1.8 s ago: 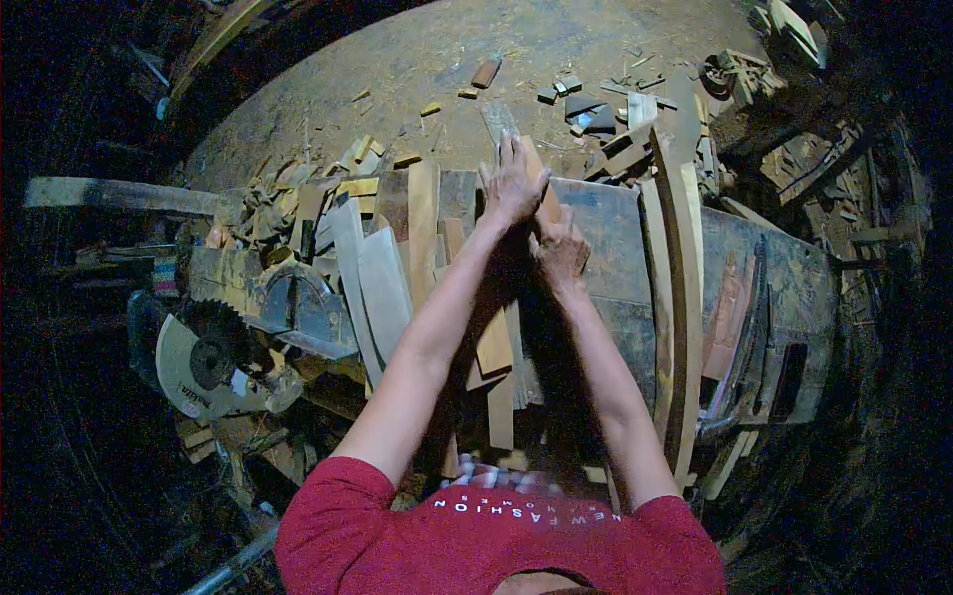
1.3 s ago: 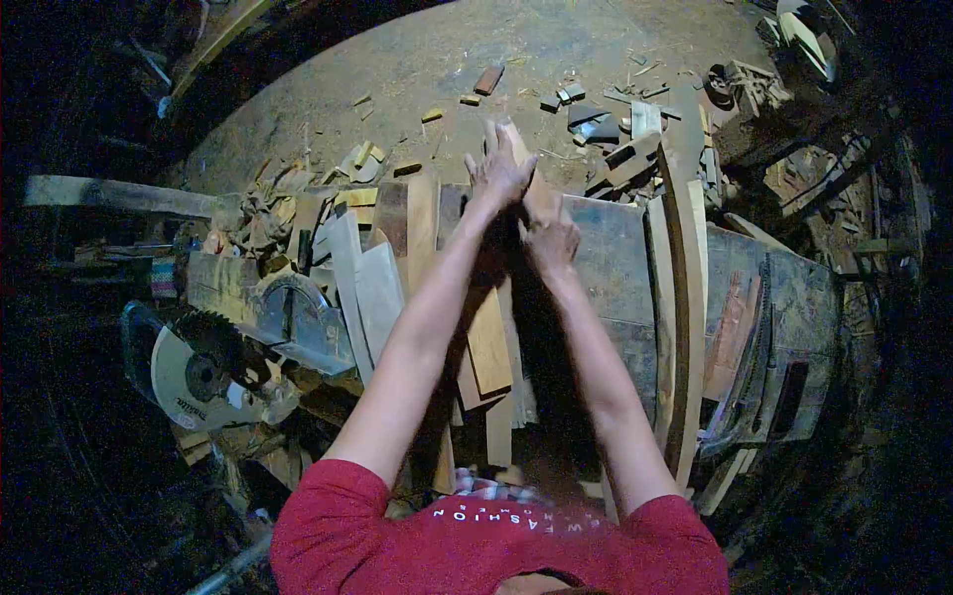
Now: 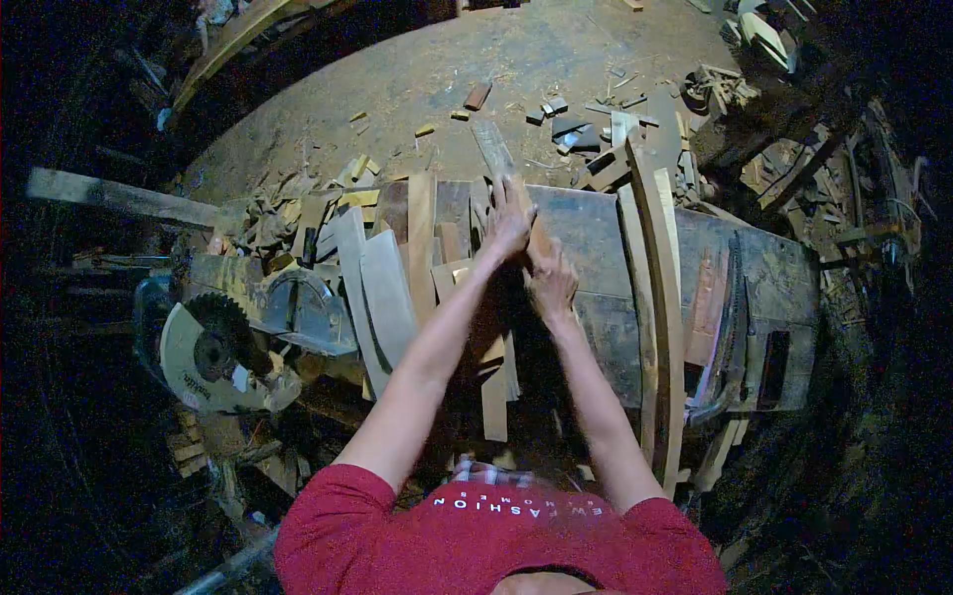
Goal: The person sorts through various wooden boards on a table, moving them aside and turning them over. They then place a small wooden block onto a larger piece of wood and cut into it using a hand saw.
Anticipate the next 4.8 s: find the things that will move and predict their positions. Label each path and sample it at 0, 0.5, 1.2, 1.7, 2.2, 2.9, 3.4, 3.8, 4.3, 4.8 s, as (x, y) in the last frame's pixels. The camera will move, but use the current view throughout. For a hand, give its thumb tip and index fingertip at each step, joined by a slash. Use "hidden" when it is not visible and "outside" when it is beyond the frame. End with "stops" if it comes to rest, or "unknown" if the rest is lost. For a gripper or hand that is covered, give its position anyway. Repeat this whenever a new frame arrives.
small orange-brown wooden block: (532, 222) (567, 314) (577, 333) (590, 358) (607, 404) (624, 453) (631, 479) (626, 481) (621, 459) (618, 455)
left hand: (535, 209)/(504, 178) (574, 305)/(544, 267) (581, 320)/(555, 284) (593, 344)/(564, 307) (608, 393)/(587, 357) (613, 447)/(615, 417) (618, 483)/(627, 452) (610, 481)/(618, 455) (613, 443)/(614, 423) (607, 427)/(604, 413)
right hand: (527, 266)/(531, 242) (566, 363)/(570, 338) (573, 377)/(578, 354) (582, 402)/(588, 382) (598, 443)/(606, 425) (614, 487)/(623, 472) (619, 507)/(628, 494) (618, 509)/(626, 498) (615, 488)/(622, 477) (610, 493)/(620, 480)

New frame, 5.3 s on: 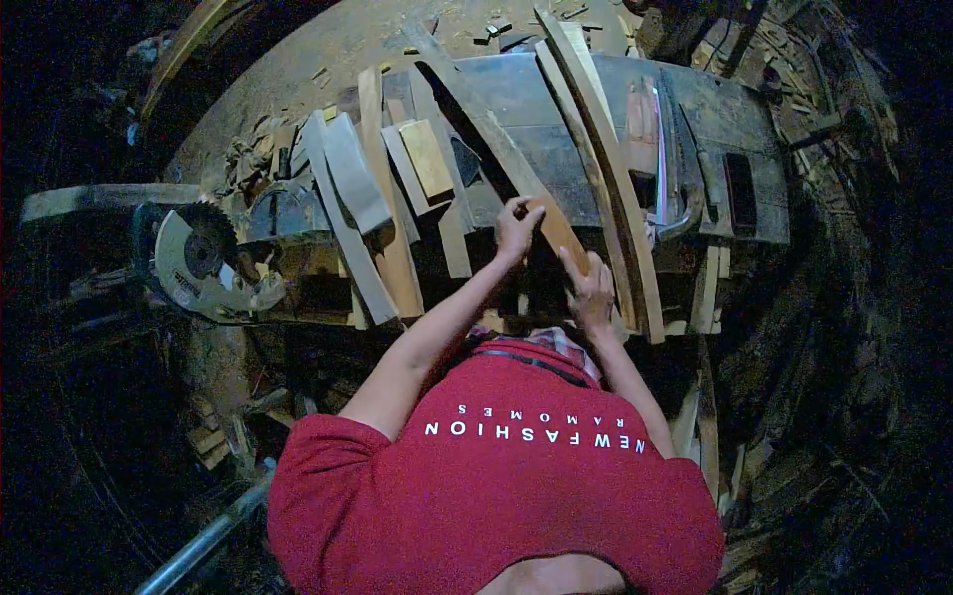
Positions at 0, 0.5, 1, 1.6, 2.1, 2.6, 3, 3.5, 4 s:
small orange-brown wooden block: (560, 234) (522, 168) (497, 132) (480, 109) (467, 95) (431, 48) (426, 43) (468, 96) (504, 143)
left hand: (541, 209)/(530, 200) (502, 147)/(493, 142) (479, 113)/(470, 109) (464, 94)/(456, 92) (453, 84)/(445, 81) (419, 37)/(412, 37) (412, 30)/(403, 29) (456, 83)/(444, 80) (491, 129)/(478, 119)
right hand: (573, 282)/(566, 249) (537, 220)/(526, 181) (513, 178)/(497, 139) (492, 153)/(476, 115) (480, 136)/(461, 101) (438, 83)/(425, 52) (436, 78)/(444, 57) (486, 139)/(467, 104) (516, 192)/(504, 153)

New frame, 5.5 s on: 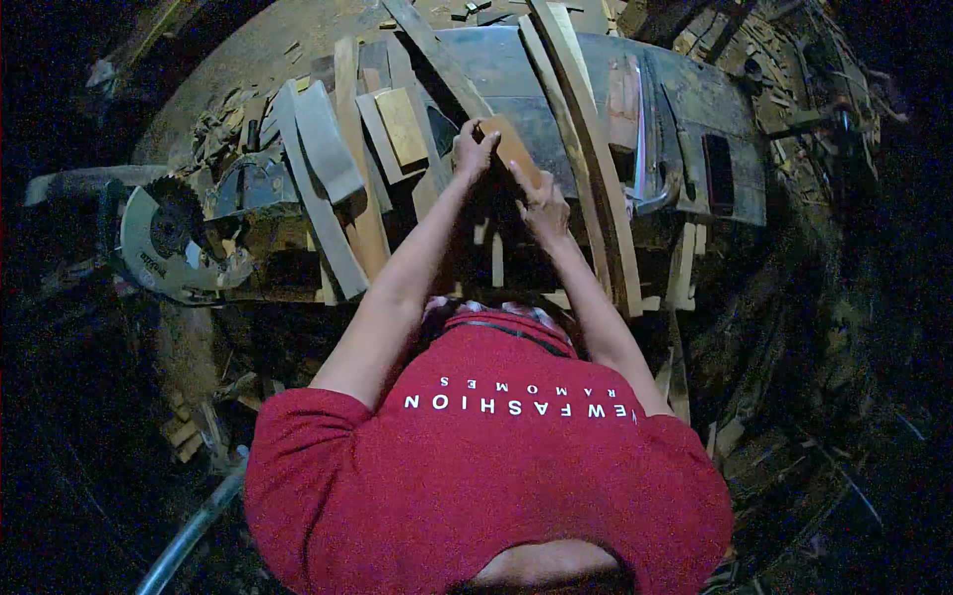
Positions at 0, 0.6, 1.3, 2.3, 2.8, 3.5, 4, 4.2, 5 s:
small orange-brown wooden block: (511, 152) (548, 208) (584, 257) (585, 265) (579, 263) (527, 166) (504, 115) (472, 71) (427, 10)
left hand: (497, 134)/(480, 122) (525, 186)/(513, 170) (553, 233)/(539, 209) (551, 237)/(543, 223) (549, 240)/(538, 224) (504, 157)/(493, 145) (492, 132)/(480, 117) (464, 88)/(452, 77) (428, 25)/(417, 21)
right hand: (522, 204)/(517, 165) (544, 252)/(542, 218) (561, 287)/(570, 260) (568, 299)/(574, 273) (566, 300)/(570, 273) (524, 219)/(526, 185) (513, 188)/(513, 154) (485, 136)/(482, 103) (444, 64)/(440, 36)

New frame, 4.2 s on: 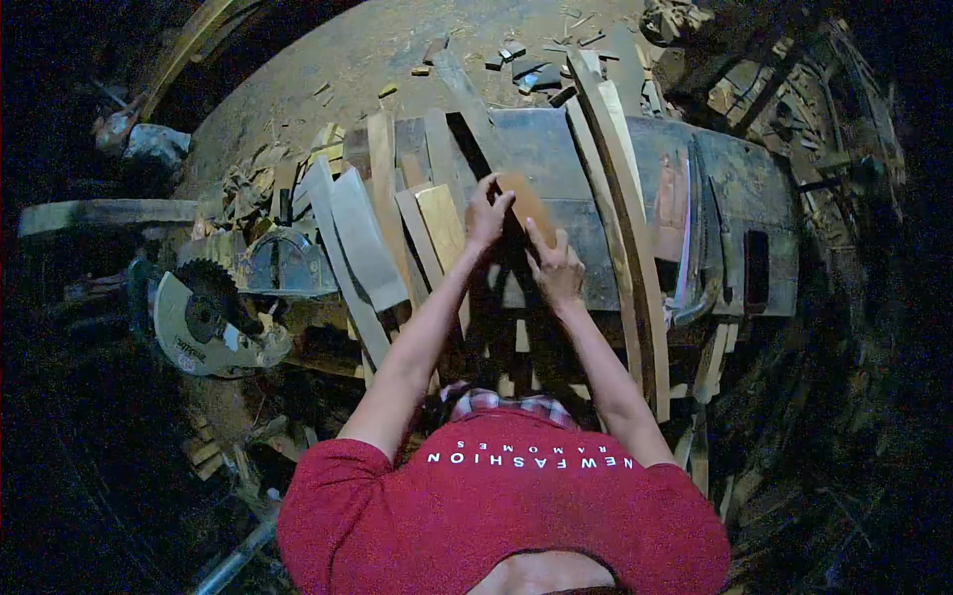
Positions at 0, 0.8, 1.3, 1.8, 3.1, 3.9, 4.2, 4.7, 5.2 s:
small orange-brown wooden block: (527, 210) (486, 123) (465, 87) (493, 133) (562, 219) stops
long curved brown wooden plank: (524, 205) (524, 205) (524, 205) (524, 205) (550, 237) (603, 242) (664, 217) (654, 225) (668, 231)
left hand: (511, 195)/(498, 179) (470, 109)/(457, 101) (452, 74)/(436, 66) (488, 140)/(463, 118) (541, 321)/(537, 303) (635, 317)/(622, 292) (617, 270)/(600, 224) (662, 333)/(588, 259) (654, 287)/(503, 171)
right hand: (533, 255)/(532, 222) (489, 161)/(485, 129) (462, 114)/(460, 88) (495, 173)/(506, 158) (569, 321)/(589, 290) (613, 389)/(648, 346) (655, 308)/(690, 276) (658, 306)/(689, 275) (656, 299)/(685, 272)

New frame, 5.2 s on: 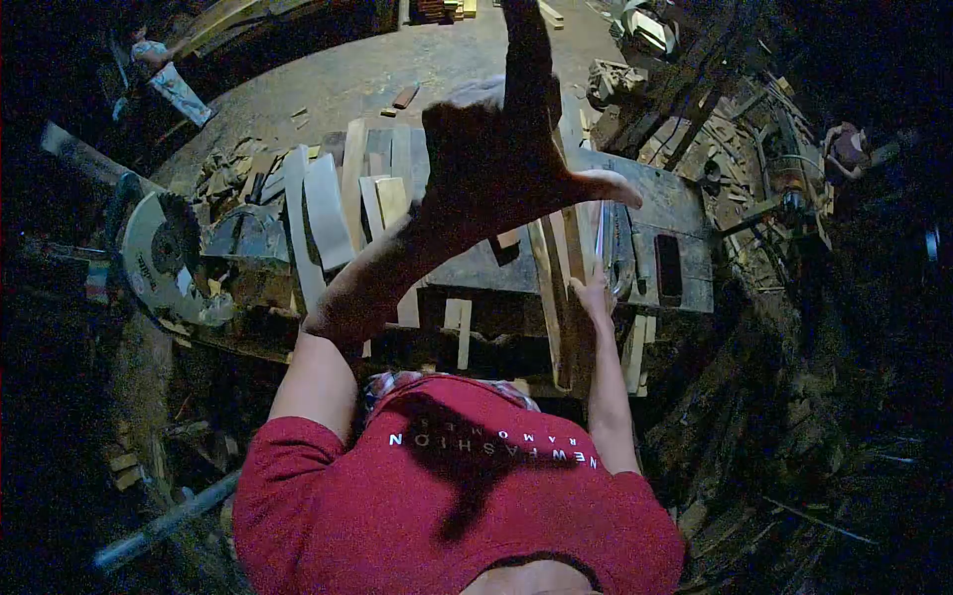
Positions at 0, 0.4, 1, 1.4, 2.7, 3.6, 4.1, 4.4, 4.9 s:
long curved brown wooden plank: (584, 231) (576, 235) (577, 227) (577, 213) (580, 231) stops
long curved grey board: (298, 242) (298, 242) (298, 242) (298, 242) (309, 253) (308, 255) (392, 220) (366, 227) (376, 228)
short wide grey board: (328, 213) (328, 213) (328, 213) (328, 213) (326, 205) (399, 239) (471, 267) (470, 236) (437, 223)
left hand: (540, 142)/(461, 67) (498, 161)/(419, 103) (441, 301)/(426, 273) (397, 295)/(381, 278) (309, 300)/(291, 285) (292, 310)/(311, 304) (359, 287)/(388, 286) (342, 303)/(369, 301) (353, 297)/(377, 297)
right hand: (572, 278)/(598, 255) (572, 281)/(600, 256) (570, 279)/(599, 255) (569, 276)/(592, 253) (321, 252)/(324, 213) (424, 276)/(415, 246) (477, 305)/(489, 272) (461, 291)/(482, 255) (440, 285)/(453, 236)

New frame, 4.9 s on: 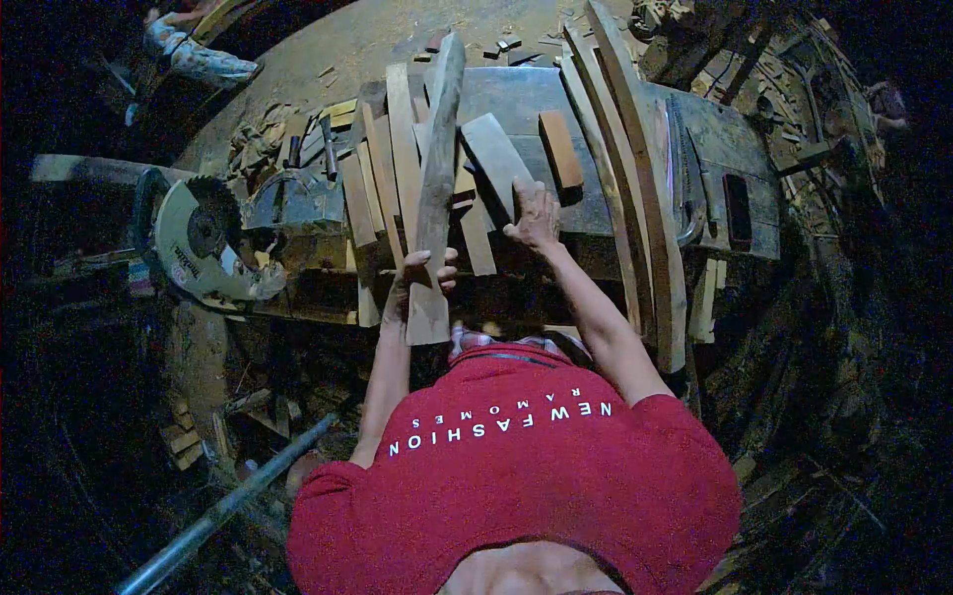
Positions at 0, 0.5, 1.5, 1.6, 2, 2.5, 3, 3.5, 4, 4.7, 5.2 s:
small orange-brown wooden block: (560, 149) (560, 149) (627, 246) (620, 250) (601, 261) stops
long curved grey board: (436, 176) (505, 162) (561, 170) stops
short wide grey board: (500, 165) (515, 187) (515, 187) (515, 187) (515, 187) (515, 187) (514, 187) (514, 186) (506, 178) (480, 183) (372, 181)
left hand: (422, 254)/(447, 251) (496, 224)/(508, 227) (598, 233)/(542, 214) (594, 233)/(540, 215) (574, 231)/(541, 214) (524, 241)/(516, 224) (521, 220)/(492, 204) (522, 218)/(500, 215) (505, 223)/(489, 206) (468, 209)/(462, 201) (371, 215)/(366, 203)
right hand: (508, 230)/(519, 178) (541, 189)/(568, 158) (615, 291)/(617, 268) (612, 294)/(614, 269) (599, 291)/(610, 274) stops

